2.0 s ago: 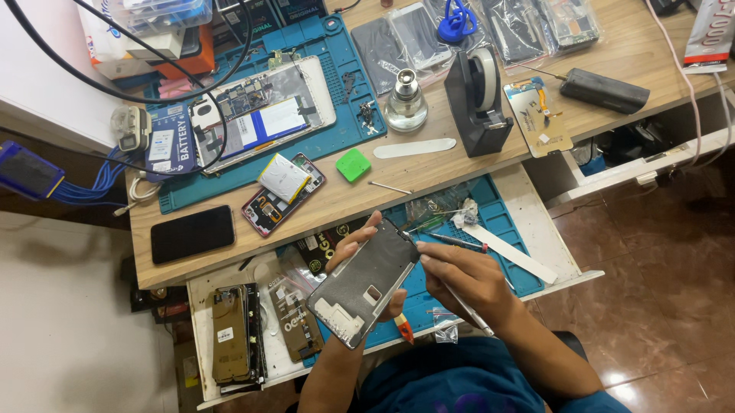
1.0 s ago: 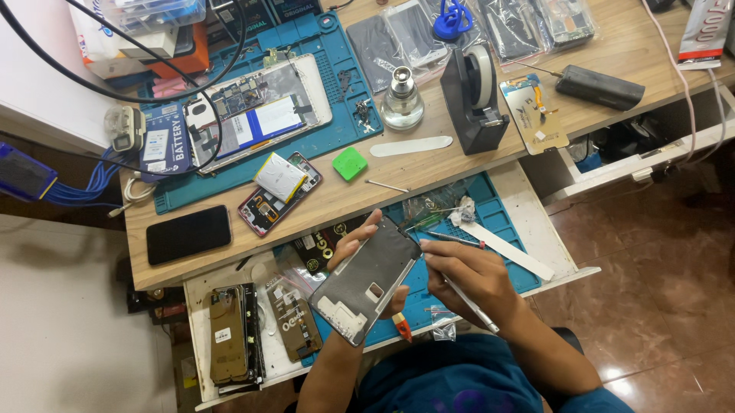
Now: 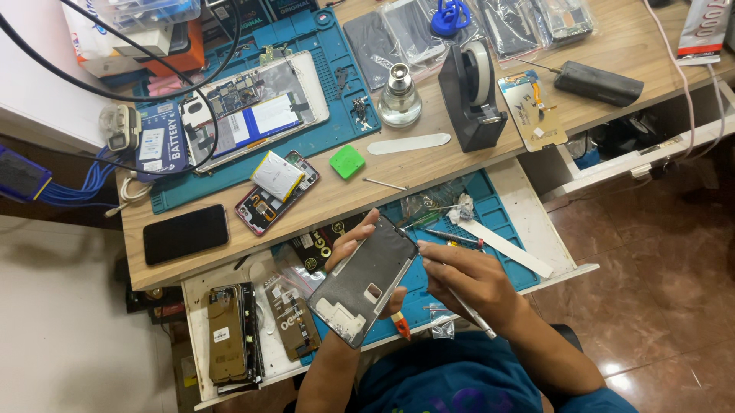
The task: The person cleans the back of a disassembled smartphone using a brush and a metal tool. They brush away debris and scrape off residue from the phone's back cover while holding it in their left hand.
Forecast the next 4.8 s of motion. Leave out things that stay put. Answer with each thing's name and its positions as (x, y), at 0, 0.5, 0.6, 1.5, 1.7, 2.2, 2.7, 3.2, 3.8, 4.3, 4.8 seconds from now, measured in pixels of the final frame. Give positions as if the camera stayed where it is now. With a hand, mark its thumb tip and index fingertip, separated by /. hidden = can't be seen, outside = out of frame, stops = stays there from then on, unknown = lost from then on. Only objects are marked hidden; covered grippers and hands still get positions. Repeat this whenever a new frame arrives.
gray smartphone frame: (363, 281) (362, 281) (364, 281) (364, 280) (363, 281) (362, 279) (361, 278) (367, 280) (376, 285) (379, 286) (367, 279)
silver metal scraping tool: (464, 304) (465, 303) (461, 300) (469, 304) (463, 300) (467, 307) (467, 308) (460, 300) (458, 284) (461, 275) (475, 300)
left hand: (411, 294)/(356, 250) (410, 295)/(355, 250) (413, 294)/(356, 250) (412, 294)/(355, 252) (412, 294)/(357, 252) (409, 290)/(354, 249) (410, 291)/(354, 250) (417, 296)/(362, 250) (429, 302)/(374, 254) (431, 305)/(378, 253) (414, 292)/(360, 250)
right hand: (429, 276)/(421, 274) (430, 276)/(422, 275) (429, 271)/(419, 270) (434, 275)/(426, 276) (431, 272)/(421, 271) (433, 279)/(427, 278) (431, 280)/(424, 278) (427, 269)/(419, 268) (428, 259)/(417, 254) (427, 254)/(421, 251) (436, 274)/(430, 274)

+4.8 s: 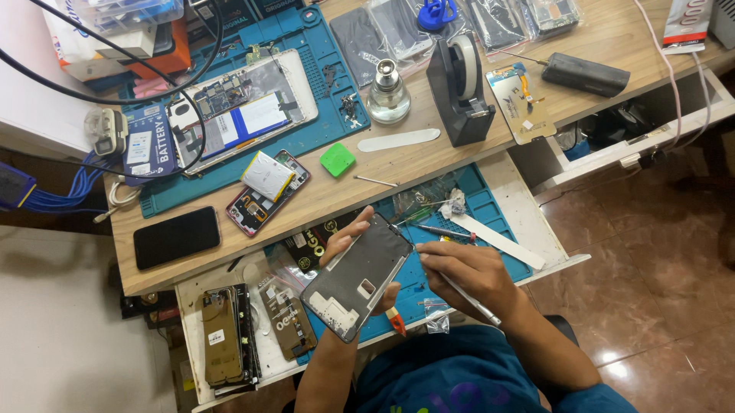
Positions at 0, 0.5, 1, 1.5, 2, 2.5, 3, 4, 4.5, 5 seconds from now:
gray smartphone frame: (357, 276) (356, 278) (357, 279) (359, 282) (369, 288) (361, 278) (370, 290) (397, 272) stops
silver metal scraping tool: (465, 294) (461, 306) (459, 301) (456, 298) (450, 282) (467, 266) (472, 268) (446, 234) (448, 248) (434, 248)
small brush with orange handle: (394, 318) (394, 318) (394, 319) (396, 321) (400, 329) (394, 319) (400, 327) (401, 334) (399, 330) (395, 326)
left hand: (405, 288)/(349, 247) (404, 289)/(348, 249) (404, 291)/(350, 251) (409, 296)/(352, 255) (423, 307)/(369, 258) (404, 308)/(361, 247) (416, 301)/(351, 274) (351, 247)/(379, 210) (349, 241)/(378, 212) (350, 246)/(373, 214)
right hand: (427, 269)/(421, 269) (426, 278)/(419, 276) (425, 275)/(418, 273) (420, 269)/(411, 267) (414, 255)/(408, 255) (425, 251)/(417, 251) (445, 252)/(430, 238) (407, 236)/(411, 217) (422, 232)/(419, 223) (405, 233)/(405, 229)

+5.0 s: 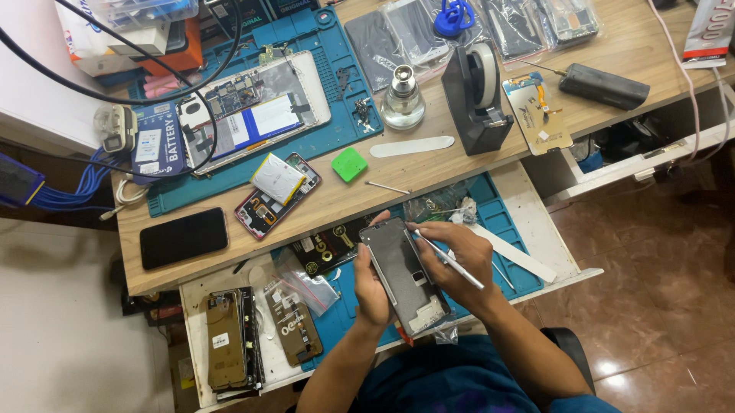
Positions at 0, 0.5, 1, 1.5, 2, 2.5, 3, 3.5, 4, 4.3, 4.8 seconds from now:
gray smartphone frame: (404, 279) (405, 279) (406, 279) (408, 280) (413, 284) (414, 286) stops
silver metal scraping tool: (449, 259) (443, 266) (438, 271) (437, 272) (456, 264) (459, 272) (448, 281) (460, 278) (464, 274) (463, 277) (473, 267)
small brush with orange handle: (405, 336) (404, 334) (403, 333) (406, 333) (406, 333) (407, 334) (406, 336) (365, 263) stops
left hand: (361, 253)/(385, 221) (366, 254)/(386, 222) (366, 254)/(386, 221) (369, 257)/(387, 224) (373, 259)/(397, 227) (374, 265)/(397, 230) (373, 267)/(397, 230) (375, 264)/(402, 230) stops
right hand: (419, 243)/(420, 239) (413, 246)/(411, 244) (409, 250)/(409, 248) (416, 251)/(407, 248) (426, 246)/(421, 245) (428, 250)/(425, 252) (426, 256)/(416, 256) (433, 255)/(424, 256) (433, 255)/(426, 255) (435, 259)/(428, 258) (436, 251)/(432, 252)

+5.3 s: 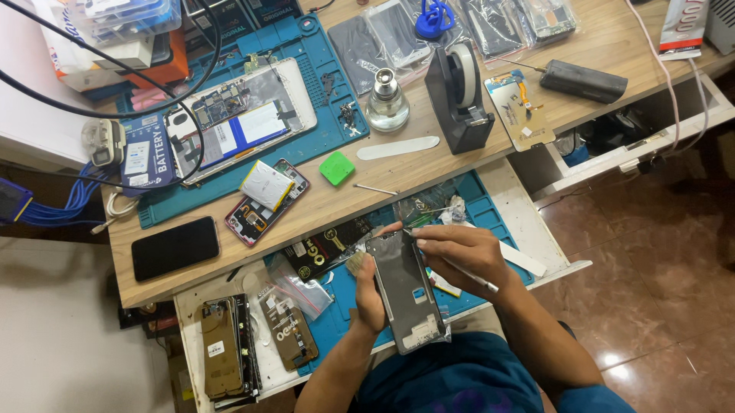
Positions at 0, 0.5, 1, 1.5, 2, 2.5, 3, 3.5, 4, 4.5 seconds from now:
silver metal scraping tool: (457, 265) (456, 276) (458, 277) (471, 259) (473, 256) (468, 257) (465, 262) (457, 263) (486, 237) (488, 242)
left hand: (367, 266)/(399, 233) (367, 262)/(395, 231) (370, 263)/(399, 233) (368, 257)/(408, 234) (370, 254)/(415, 235) (376, 252)/(424, 237) (382, 255)/(426, 241) (394, 259)/(438, 265) (381, 248)/(425, 237) (376, 248)/(423, 240)
right hand: (423, 253)/(417, 255) (423, 253)/(421, 257) (426, 251)/(425, 258) (433, 250)/(429, 251) (434, 252)/(431, 251) (431, 256)/(429, 253) (425, 258)/(427, 260) (419, 259)/(417, 264) (444, 241)/(447, 230) (450, 244)/(456, 232)

